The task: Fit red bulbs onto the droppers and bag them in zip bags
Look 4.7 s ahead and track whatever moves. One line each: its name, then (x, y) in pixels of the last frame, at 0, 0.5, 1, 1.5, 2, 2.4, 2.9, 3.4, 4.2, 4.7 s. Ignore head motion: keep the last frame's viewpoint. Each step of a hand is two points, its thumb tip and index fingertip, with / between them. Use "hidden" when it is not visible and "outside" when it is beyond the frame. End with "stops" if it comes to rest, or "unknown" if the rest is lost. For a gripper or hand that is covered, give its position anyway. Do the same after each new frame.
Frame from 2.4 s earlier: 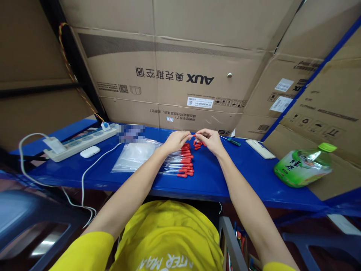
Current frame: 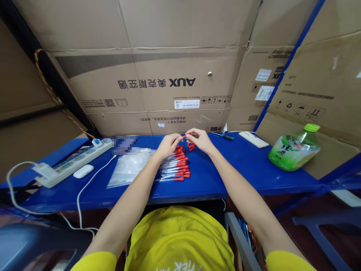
clear glass dropper tube: (182, 137) (175, 144) (169, 151) hidden hidden hidden hidden hidden hidden hidden
red rubber bulb: (186, 136) (182, 141) (177, 148) hidden hidden hidden hidden hidden hidden hidden
clear glass dropper tube: hidden hidden (171, 140) (171, 137) (182, 137) (182, 135) (178, 132) (179, 134) stops
red rubber bulb: hidden hidden hidden hidden hidden hidden (196, 142) (197, 141) (186, 133) (186, 133)
left hand: (183, 137)/(183, 143) (168, 138)/(170, 137) (169, 144)/(169, 142) (168, 139)/(171, 139) (178, 136)/(179, 138) (184, 138)/(186, 139) (177, 132)/(179, 132) (180, 134)/(180, 137) (182, 134)/(183, 139) (183, 135)/(183, 139)
right hand: (185, 136)/(186, 136) (182, 142)/(182, 141) (178, 146)/(178, 147) (179, 143)/(178, 146) (186, 137)/(186, 137) (185, 135)/(185, 135) (200, 143)/(195, 138) (199, 144)/(198, 141) (187, 135)/(185, 135) (186, 135)/(185, 135)

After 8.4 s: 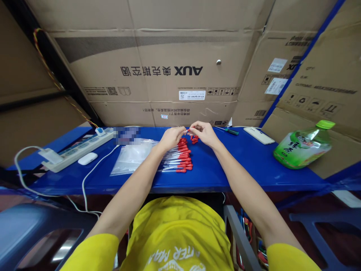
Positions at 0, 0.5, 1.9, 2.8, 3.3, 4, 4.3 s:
clear glass dropper tube: (184, 130) (186, 128) (185, 130) (186, 129) (185, 129) (184, 129) (175, 132)
left hand: (187, 132)/(186, 136) (187, 128)/(188, 132) (187, 131)/(188, 135) (186, 130)/(185, 135) (187, 130)/(185, 136) (186, 131)/(185, 135) (178, 133)/(177, 136)

